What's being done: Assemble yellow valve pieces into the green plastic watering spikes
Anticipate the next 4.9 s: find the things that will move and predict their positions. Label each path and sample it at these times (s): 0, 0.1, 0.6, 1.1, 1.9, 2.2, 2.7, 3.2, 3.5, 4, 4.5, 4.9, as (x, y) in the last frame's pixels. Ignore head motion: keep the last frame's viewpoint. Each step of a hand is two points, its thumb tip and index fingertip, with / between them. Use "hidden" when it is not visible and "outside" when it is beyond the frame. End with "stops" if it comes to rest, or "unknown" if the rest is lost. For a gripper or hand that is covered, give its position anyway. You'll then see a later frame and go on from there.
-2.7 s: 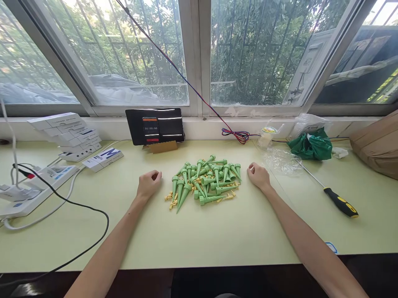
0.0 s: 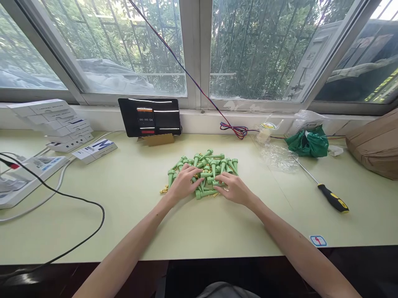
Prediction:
green plastic watering spike: hidden hidden hidden (195, 171) (202, 177) (204, 180) (205, 180) (206, 181) (208, 179) (209, 184) (206, 188) (208, 190)
yellow valve piece: hidden hidden (226, 189) (227, 190) (222, 181) (217, 177) (218, 178) (219, 179) (222, 178) (225, 176) (222, 178) (215, 183)
left hand: (203, 179)/(204, 173) (203, 178)/(204, 173) (197, 173)/(201, 167) (190, 167)/(194, 162) (194, 169)/(198, 165) (198, 171)/(202, 167) (200, 171)/(202, 170) (200, 171)/(201, 172) (202, 175)/(206, 169) (204, 177)/(209, 172) (205, 177)/(211, 174) (208, 181)/(214, 175)
right hand: (216, 187)/(215, 183) (216, 188)/(215, 185) (225, 192)/(227, 192) (229, 194)/(229, 195) (224, 181)/(222, 183) (221, 181)/(220, 185) (222, 179)/(221, 182) (222, 175)/(222, 180) (224, 174)/(225, 175) (227, 173)/(227, 170) (225, 175)/(224, 178) (219, 182)/(217, 182)

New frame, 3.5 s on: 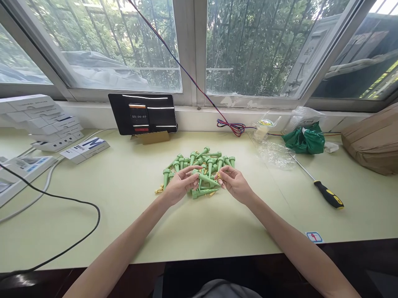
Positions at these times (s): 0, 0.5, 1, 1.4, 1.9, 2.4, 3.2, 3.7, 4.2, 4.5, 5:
green plastic watering spike: (205, 178) (205, 183) (203, 187) (204, 190) stops
yellow valve piece: (218, 176) (222, 175) (218, 177) (211, 182) (211, 183) (209, 184) stops
left hand: (198, 174)/(203, 167) (200, 177)/(205, 171) (201, 176)/(207, 172) (204, 180)/(210, 174) (205, 183)/(209, 177) (205, 184)/(208, 178) stops
right hand: (221, 172)/(222, 174) (224, 171)/(224, 168) (221, 173)/(220, 176) (215, 181)/(214, 181) (214, 184)/(212, 183) (213, 186)/(212, 186) (213, 186)/(212, 188) stops

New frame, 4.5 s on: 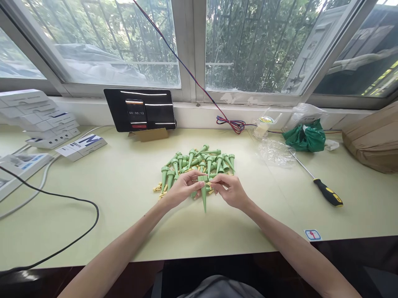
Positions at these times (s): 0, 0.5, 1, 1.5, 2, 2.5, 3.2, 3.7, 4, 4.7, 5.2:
green plastic watering spike: (203, 191) (203, 191) (203, 192) (203, 192) (203, 193) (204, 193) (204, 194) (204, 194) (204, 194) (204, 193) (189, 177)
yellow valve piece: (208, 184) (208, 184) (207, 184) (207, 185) (207, 185) (208, 185) (208, 186) (208, 186) (208, 186) (208, 186) (191, 170)
left hand: (206, 183)/(207, 178) (205, 182)/(206, 178) (205, 183)/(206, 179) (205, 183)/(206, 179) (205, 184)/(205, 181) (205, 185)/(206, 181) (206, 185)/(206, 180) (206, 186)/(206, 181) (205, 186)/(205, 182) (206, 185)/(206, 181) (189, 166)/(188, 163)

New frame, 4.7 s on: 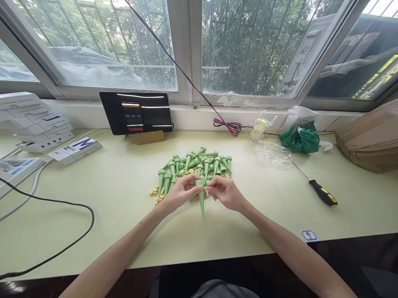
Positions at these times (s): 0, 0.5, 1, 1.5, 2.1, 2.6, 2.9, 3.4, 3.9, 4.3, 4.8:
green plastic watering spike: (201, 196) (186, 180) (189, 181) (188, 182) (187, 181) (187, 182) (188, 183) (189, 184) (190, 184) (197, 189) (201, 194)
yellow valve piece: (206, 189) (188, 172) (190, 173) (189, 174) (189, 174) (189, 175) (191, 175) (192, 175) (194, 176) (200, 180) (205, 186)
yellow valve piece: hidden hidden hidden hidden hidden (225, 185) (225, 185) (225, 185) (228, 183) (218, 185) (213, 180)
left hand: (204, 188)/(204, 184) (187, 169)/(185, 166) (189, 171)/(190, 169) (190, 171)/(189, 170) (188, 171)/(188, 169) (189, 171)/(189, 170) (191, 172)/(191, 171) (192, 173)/(192, 172) (193, 174)/(193, 173) (199, 179)/(203, 175) (204, 187)/(209, 180)
right hand: (207, 189)/(211, 192) (213, 182)/(212, 185) (210, 195)/(208, 197) (208, 194)/(207, 195) (207, 198)/(206, 198) (223, 174)/(222, 177) (225, 181)/(223, 184) (224, 179)/(222, 183) (229, 190)/(233, 191) (217, 187)/(220, 187) (216, 181)/(216, 178)

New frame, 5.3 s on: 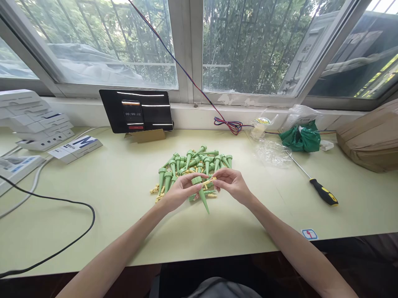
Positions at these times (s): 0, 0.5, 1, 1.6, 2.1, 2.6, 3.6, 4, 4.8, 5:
yellow valve piece: (211, 180) (210, 182) (210, 184) (207, 187) stops
right hand: (214, 183)/(214, 179) (210, 187)/(211, 183) (210, 188)/(210, 184) (207, 189)/(209, 191) (208, 189)/(209, 189) (207, 188)/(209, 191) (207, 189)/(208, 192) (206, 191)/(206, 190) (207, 190)/(208, 193) (207, 189)/(211, 197)

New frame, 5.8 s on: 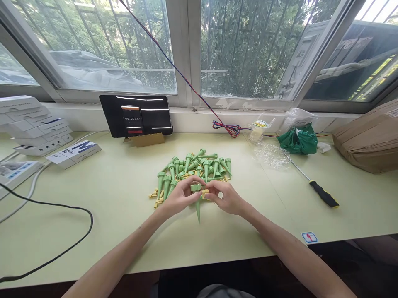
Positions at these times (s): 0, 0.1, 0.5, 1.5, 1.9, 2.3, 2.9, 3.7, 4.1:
green plastic watering spike: (197, 202) (198, 202) (198, 202) (198, 203) (203, 196) (203, 193) (205, 196) (231, 191) (237, 191)
yellow valve piece: (203, 194) (203, 194) (203, 194) (204, 196) (206, 190) (209, 189) (209, 189) (233, 185) (240, 186)
yellow valve piece: (206, 191) (207, 192) (206, 192) (206, 193) (209, 187) (211, 187) (211, 186) (236, 183) (243, 185)
right hand: (206, 195)/(205, 195) (206, 195)/(206, 195) (205, 196)/(206, 196) (206, 194)/(208, 200) (209, 187)/(209, 192) (211, 183)/(213, 192) (206, 190)/(209, 190) (224, 195)/(228, 186) (233, 191)/(236, 186)

